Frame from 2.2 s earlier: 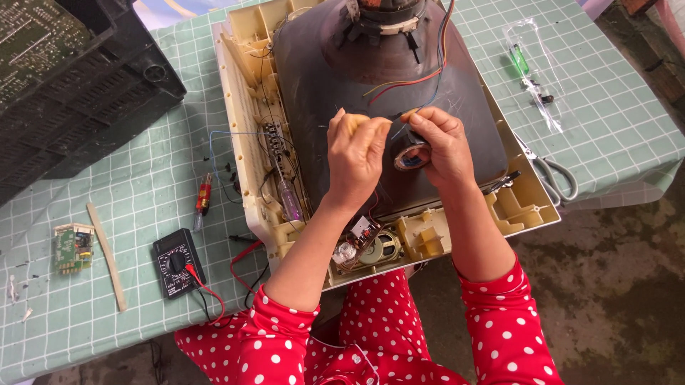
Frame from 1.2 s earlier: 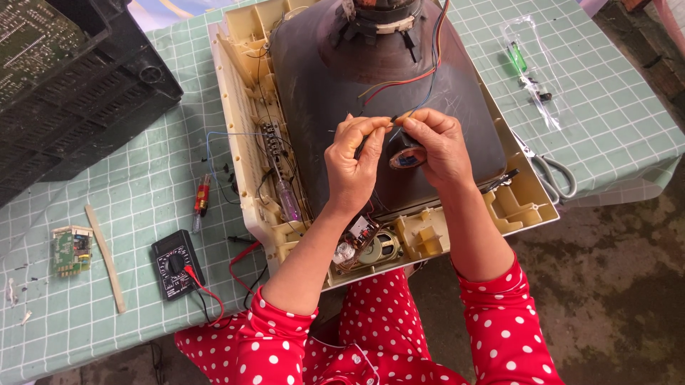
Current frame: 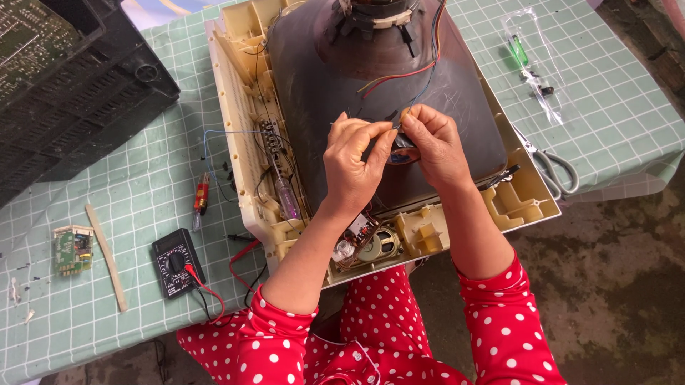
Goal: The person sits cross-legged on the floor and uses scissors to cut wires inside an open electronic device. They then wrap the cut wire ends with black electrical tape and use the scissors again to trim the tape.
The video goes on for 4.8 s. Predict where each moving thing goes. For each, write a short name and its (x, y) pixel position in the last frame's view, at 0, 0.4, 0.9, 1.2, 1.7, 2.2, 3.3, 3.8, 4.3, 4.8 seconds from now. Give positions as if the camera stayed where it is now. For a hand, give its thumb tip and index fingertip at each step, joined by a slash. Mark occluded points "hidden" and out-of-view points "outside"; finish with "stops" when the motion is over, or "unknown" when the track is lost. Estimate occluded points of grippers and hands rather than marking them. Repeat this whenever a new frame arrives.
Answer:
roll of black electrical tape: (402, 149) (399, 149) (397, 139) (393, 138) (394, 138) (394, 139) (391, 151) stops
thin blue wire: (424, 91) (418, 93) (409, 91) (408, 92) (413, 90) stops
left hand: (392, 132)/(389, 122) (387, 130)/(383, 131) (369, 123)/(370, 129) (373, 125)/(372, 130) (380, 128)/(378, 131) (383, 131)/(382, 135) (383, 131)/(385, 135) (373, 127)/(377, 131) (385, 131)/(387, 135) (382, 130)/(383, 134)
right hand: (405, 115)/(403, 128) (399, 121)/(398, 132) (405, 124)/(400, 115) (404, 126)/(405, 117) (400, 125)/(402, 119) (397, 126)/(396, 120) (396, 122)/(394, 122) (399, 125)/(398, 123) (398, 121)/(397, 121) (395, 124)/(397, 108)

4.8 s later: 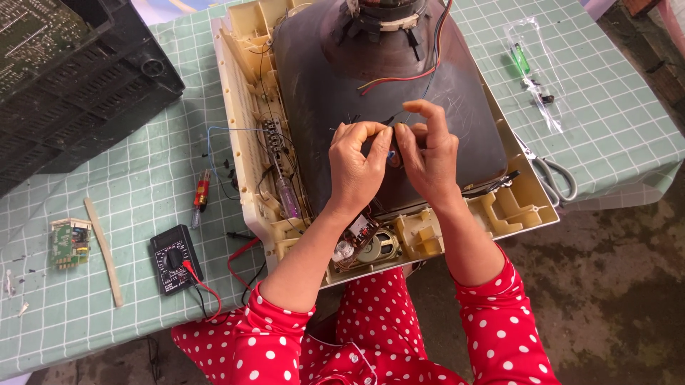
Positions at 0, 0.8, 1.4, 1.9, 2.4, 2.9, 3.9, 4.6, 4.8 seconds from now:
left hand: (389, 131)/(389, 135) (390, 131)/(387, 136) (409, 156)/(396, 113) (403, 157)/(391, 120) (409, 155)/(389, 122) (412, 154)/(399, 114) (384, 133)/(383, 140) (388, 129)/(388, 125) (388, 128)/(386, 125)
right hand: (401, 125)/(404, 110) (399, 129)/(396, 124) (409, 123)/(408, 124) (405, 130)/(403, 134) (404, 133)/(403, 135) (406, 131)/(405, 132) (400, 129)/(397, 119) (402, 124)/(402, 124) (402, 125)/(403, 126)

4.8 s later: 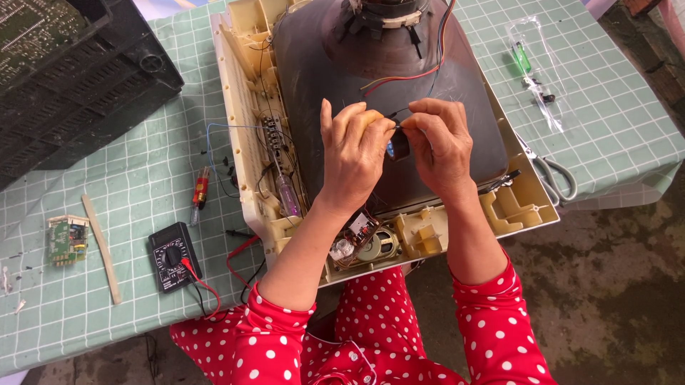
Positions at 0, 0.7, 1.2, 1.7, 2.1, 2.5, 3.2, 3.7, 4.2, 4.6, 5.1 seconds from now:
roll of black electrical tape: (397, 145) (393, 149) (393, 147) (391, 145) (384, 131) (379, 119) (392, 149) (397, 145) (389, 148) stops
grey-handled scissors: (544, 167) (544, 167) (544, 167) (544, 167) (544, 167) (544, 167) (544, 167) (544, 167) (543, 168) (539, 163) (578, 169)
thin blue wire: (427, 93) (422, 92) (423, 93) (418, 95) (404, 97) (409, 103) (407, 97) (416, 100) (416, 96) (413, 96) (409, 97)
left hand: (391, 126)/(389, 123) (385, 131)/(385, 134) (387, 129)/(388, 131) (389, 127)/(386, 128) (379, 126)/(376, 129) (386, 131)/(385, 136) (379, 125)/(379, 128) (381, 124)/(384, 128) (378, 124)/(379, 128) stops
right hand: (405, 123)/(406, 123) (402, 124)/(399, 124) (402, 124)/(399, 125) (400, 124)/(400, 120) (388, 140)/(394, 143) (393, 142)/(400, 157) (402, 125)/(401, 138) (583, 163)/(569, 167) (548, 184)/(556, 176) (541, 184)/(564, 164) (570, 188)/(601, 164)

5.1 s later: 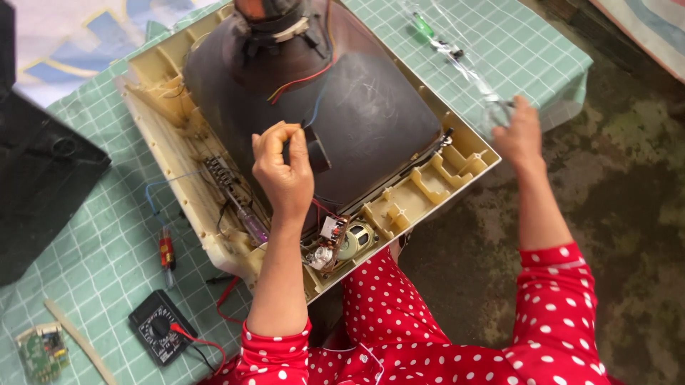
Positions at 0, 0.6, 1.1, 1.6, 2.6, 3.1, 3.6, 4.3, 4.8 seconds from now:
roll of black electrical tape: (316, 151) (305, 156) (313, 160) (314, 159) (310, 163) stops
grey-handled scissors: (499, 109) (375, 117) (388, 128) (381, 122) (378, 119) (372, 122) (372, 125) (369, 129) (369, 132)
left hand: (298, 132)/(298, 135) (282, 136)/(284, 137) (297, 138)/(299, 142) (298, 139)/(303, 137) (300, 138)/(305, 140) (300, 138)/(305, 141) (300, 139)/(304, 136) (291, 135)/(297, 127) (290, 136)/(301, 132)
right hand: (498, 128)/(515, 98) (384, 153)/(363, 95) (399, 158)/(379, 106) (398, 157)/(373, 103) (393, 147)/(366, 108) (388, 138)/(358, 120) (384, 158)/(356, 112) (384, 152)/(355, 109) (382, 155)/(356, 117)

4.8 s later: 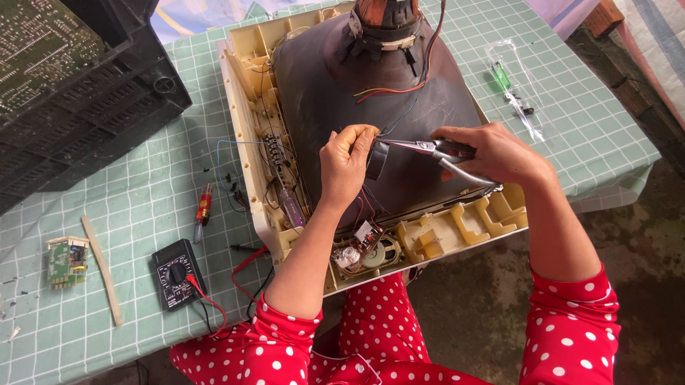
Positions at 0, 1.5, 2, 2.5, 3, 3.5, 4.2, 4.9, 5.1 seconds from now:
grey-handled scissors: (439, 151) (546, 162) (531, 174) (540, 189) stops
thin blue wire: (406, 110) hidden (408, 114) (415, 102) (412, 102) (415, 104) (416, 103) (419, 104) (413, 107)
left hand: (370, 130)/(379, 131) (370, 134)/(363, 151) (376, 133)/(382, 138) (365, 127)/(366, 134) (374, 131)/(374, 139) (378, 132)/(379, 140) (381, 137)/(380, 137) stops
right hand: (445, 175)/(431, 133) (544, 178)/(555, 175) (541, 180)/(558, 167) (393, 127)/(388, 123) (391, 127)/(387, 125) (392, 130)/(389, 130) stops

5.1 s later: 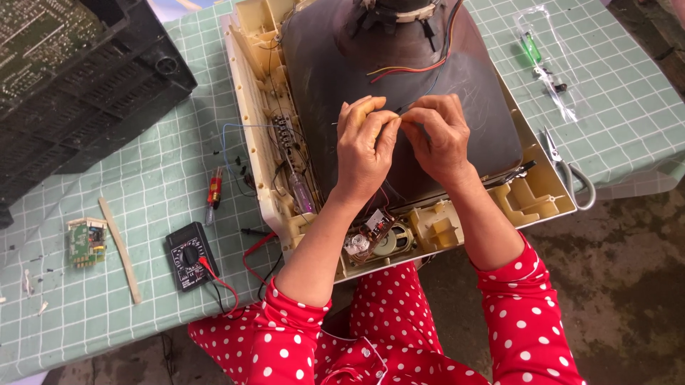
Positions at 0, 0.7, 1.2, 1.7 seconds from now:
left hand: (397, 120)/(395, 119) (312, 200)/(305, 183) (176, 314)/(173, 306) (188, 363)/(180, 357)
right hand: (401, 117)/(404, 117) (422, 101)/(421, 101) (444, 150)/(446, 140) (440, 211)/(431, 210)

